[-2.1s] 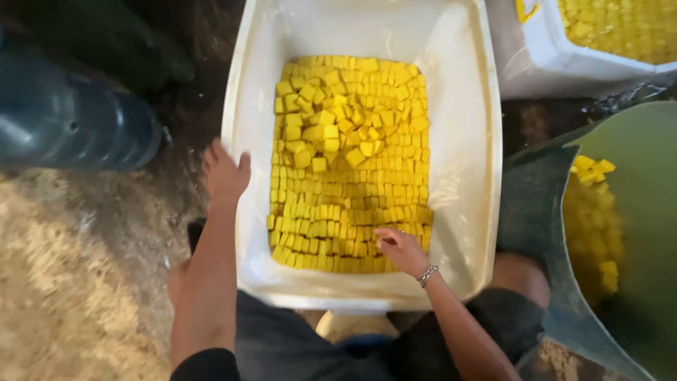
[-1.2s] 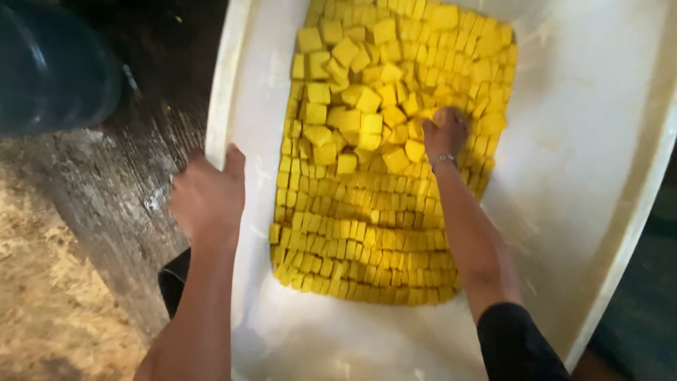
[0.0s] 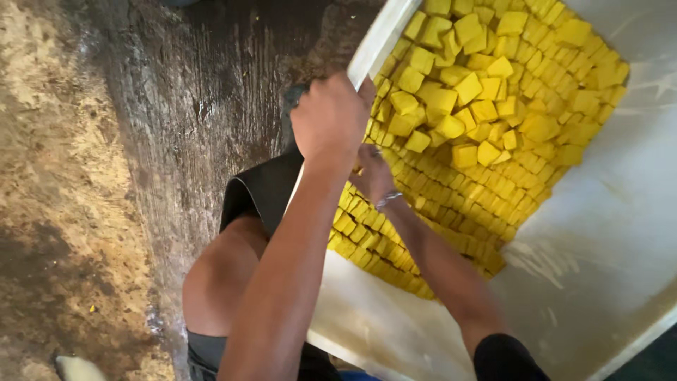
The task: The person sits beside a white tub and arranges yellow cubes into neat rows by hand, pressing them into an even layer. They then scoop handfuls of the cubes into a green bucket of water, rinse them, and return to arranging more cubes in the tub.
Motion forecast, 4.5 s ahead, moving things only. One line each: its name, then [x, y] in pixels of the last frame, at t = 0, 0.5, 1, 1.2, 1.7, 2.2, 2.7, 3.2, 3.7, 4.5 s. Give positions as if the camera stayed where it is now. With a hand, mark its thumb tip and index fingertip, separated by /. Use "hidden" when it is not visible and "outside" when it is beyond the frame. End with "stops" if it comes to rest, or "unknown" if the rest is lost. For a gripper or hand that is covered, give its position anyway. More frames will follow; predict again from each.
handful of yellow cubes: hidden hidden hidden [441, 121] [479, 109] [446, 80] [422, 93] [397, 151] [389, 138] [479, 228]
left hand: [369, 79]/[340, 94] [367, 84]/[341, 98] [340, 81]/[309, 90] [332, 85]/[303, 98] [334, 85]/[305, 95] [335, 86]/[308, 95] [339, 85]/[307, 93] [341, 86]/[309, 89] [335, 87]/[307, 97] [470, 219]/[482, 214]
right hand: [340, 166]/[351, 146] [318, 167]/[324, 164] [422, 124]/[418, 120] [426, 130]/[436, 112] [466, 113]/[479, 99] [444, 101]/[452, 74] [426, 117]/[414, 86] [395, 155]/[400, 132] [400, 148]/[374, 134] [478, 237]/[466, 222]

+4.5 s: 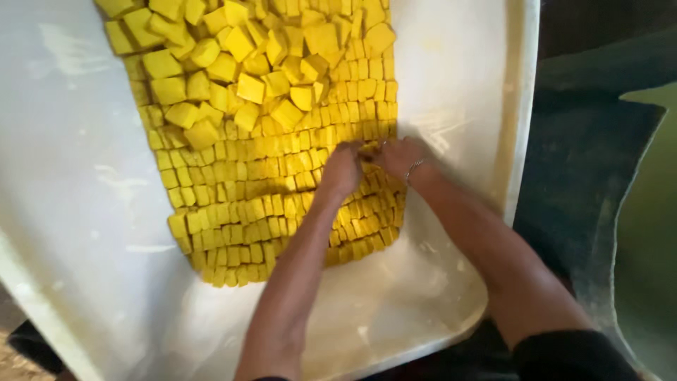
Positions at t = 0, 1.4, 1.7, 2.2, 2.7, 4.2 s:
handful of yellow cubes: [368, 156] [366, 169] [366, 169] [366, 169] [366, 169] hidden
handful of yellow cubes: hidden [313, 41] [321, 45] [317, 61] [295, 90] [322, 173]
left hand: [354, 154]/[364, 140] [251, 158]/[246, 142] outside [9, 142]/outside [9, 143]/outside [314, 181]/[317, 155]
right hand: [383, 160]/[366, 154] [321, 48]/[304, 32] [319, 58]/[325, 35] [311, 75]/[316, 46] [314, 106]/[302, 84] [336, 183]/[321, 179]

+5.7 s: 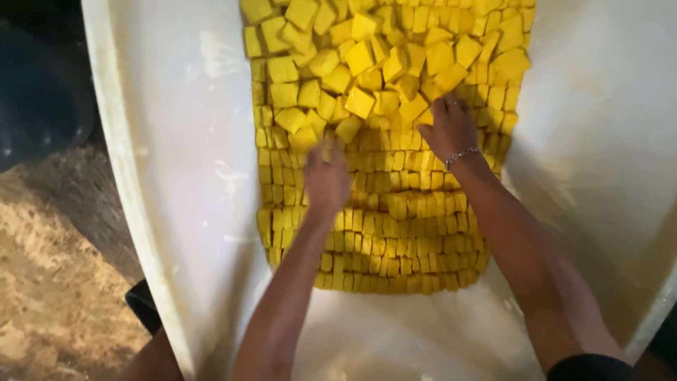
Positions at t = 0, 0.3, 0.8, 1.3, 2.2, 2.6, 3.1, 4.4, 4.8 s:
handful of yellow cubes: hidden [453, 104] [357, 51] [332, 56] [363, 102] [360, 102] [365, 194] [364, 204] [364, 204]
yellow cube: [304, 139] [304, 139] [286, 136] [286, 117] [331, 135] [314, 166] [343, 194] [320, 198] [320, 198]
handful of yellow cubes: hidden hidden hidden hidden hidden hidden hidden [388, 97] [389, 59]
yellow cube: hidden hidden hidden hidden hidden hidden hidden [290, 93] [299, 81]
left hand: [335, 158]/[336, 131] [308, 149]/[309, 137] [310, 146]/[298, 147] [320, 127]/[300, 115] [350, 149]/[338, 125] [327, 165]/[312, 152] [354, 196]/[345, 179] [289, 94]/[268, 91] [305, 81]/[290, 71]
right hand: [417, 126]/[434, 105] [441, 104]/[452, 91] [364, 60]/[360, 41] [338, 60]/[332, 38] [369, 121]/[355, 99] [371, 130]/[361, 95] [388, 218]/[359, 196] [385, 108]/[386, 84] [401, 81]/[389, 75]

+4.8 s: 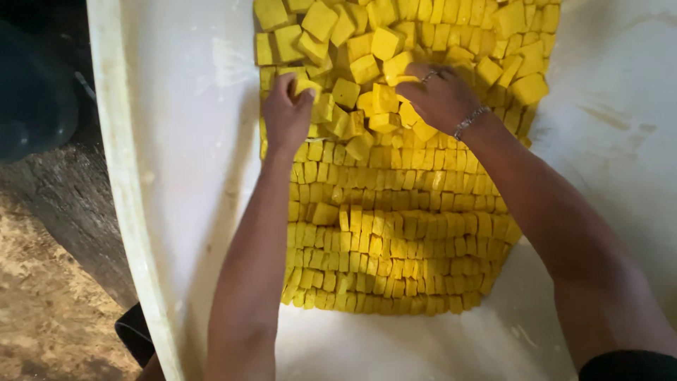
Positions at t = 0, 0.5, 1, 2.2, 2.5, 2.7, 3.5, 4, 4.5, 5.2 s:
handful of yellow cubes: [402, 74] [409, 72] [397, 95] [330, 86] [335, 79] [356, 75] [304, 200] [297, 197] [303, 203] [329, 210]
yellow cube: [307, 90] [330, 114] [325, 123] [338, 146] [342, 151] [312, 117] [296, 165] [287, 190] hidden hidden
left hand: [313, 91]/[297, 79] [330, 130]/[329, 92] [334, 133]/[331, 112] [319, 162]/[336, 146] [337, 161]/[336, 125] [326, 129]/[315, 114] [392, 245]/[365, 209] [295, 196]/[284, 182] [293, 211]/[295, 202] [306, 194]/[301, 203]
right hand: [413, 97]/[401, 90] [407, 81]/[411, 57] [399, 102]/[397, 75] [348, 108]/[321, 76] [343, 102]/[325, 65] [350, 95]/[369, 40] [302, 201]/[307, 186] [303, 220]/[295, 207] [300, 212]/[307, 203] [352, 127]/[359, 103]

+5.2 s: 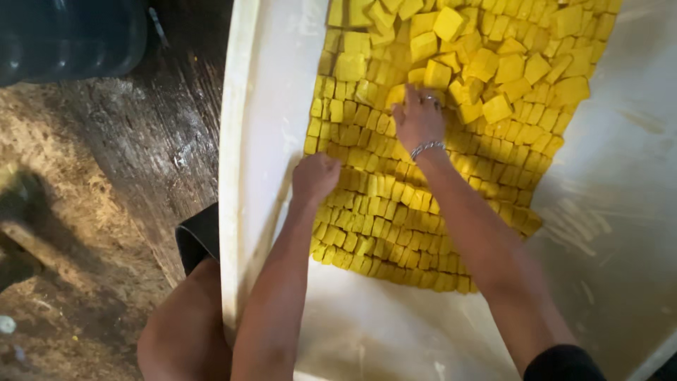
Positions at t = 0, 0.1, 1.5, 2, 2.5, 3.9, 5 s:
handful of yellow cubes: [400, 97] [401, 94] [339, 172] [379, 162] [379, 162] hidden hidden
handful of yellow cubes: hidden hidden hidden [426, 95] [443, 33] [391, 106] [502, 185]
yellow cube: hidden hidden hidden [354, 67] [354, 67] [352, 59] [487, 180]
left hand: [336, 162]/[328, 171] [341, 163]/[332, 171] [317, 168]/[317, 168] [332, 173]/[333, 164] [288, 73]/[285, 35] [347, 67]/[346, 37] [501, 180]/[495, 182]
right hand: [393, 103]/[404, 82] [394, 98]/[410, 81] [328, 178]/[340, 171] [435, 104]/[434, 89] [442, 60]/[448, 37] [386, 125]/[384, 95] [508, 194]/[506, 173]

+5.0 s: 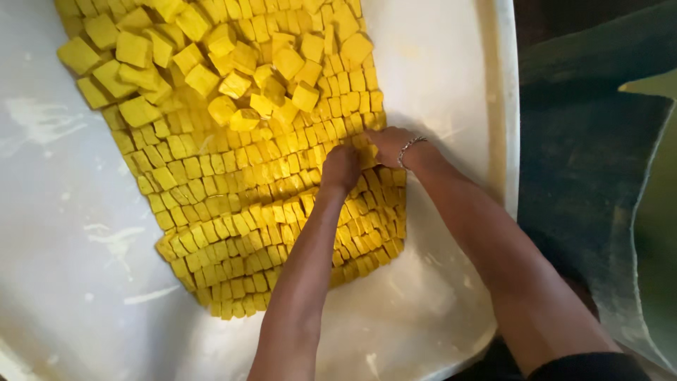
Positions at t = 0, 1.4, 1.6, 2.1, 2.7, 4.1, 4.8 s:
handful of yellow cubes: [365, 151] [371, 155] [376, 159] [364, 166] [364, 166] hidden hidden
handful of yellow cubes: hidden hidden hidden [316, 47] [287, 51] [226, 41] [309, 103]
yellow cube: hidden hidden [245, 121] [245, 121] [225, 110] [242, 148] [252, 120]
left hand: [360, 149]/[359, 152] [374, 167]/[366, 150] [384, 163]/[374, 150] [303, 147]/[306, 137] [258, 123]/[244, 110] [259, 159]/[244, 135] [261, 132]/[235, 98]
right hand: [375, 156]/[366, 138] [384, 155]/[384, 149] [390, 159]/[388, 154] [316, 39]/[327, 31] [280, 58]/[287, 38] [235, 57]/[211, 30] [309, 119]/[302, 92]

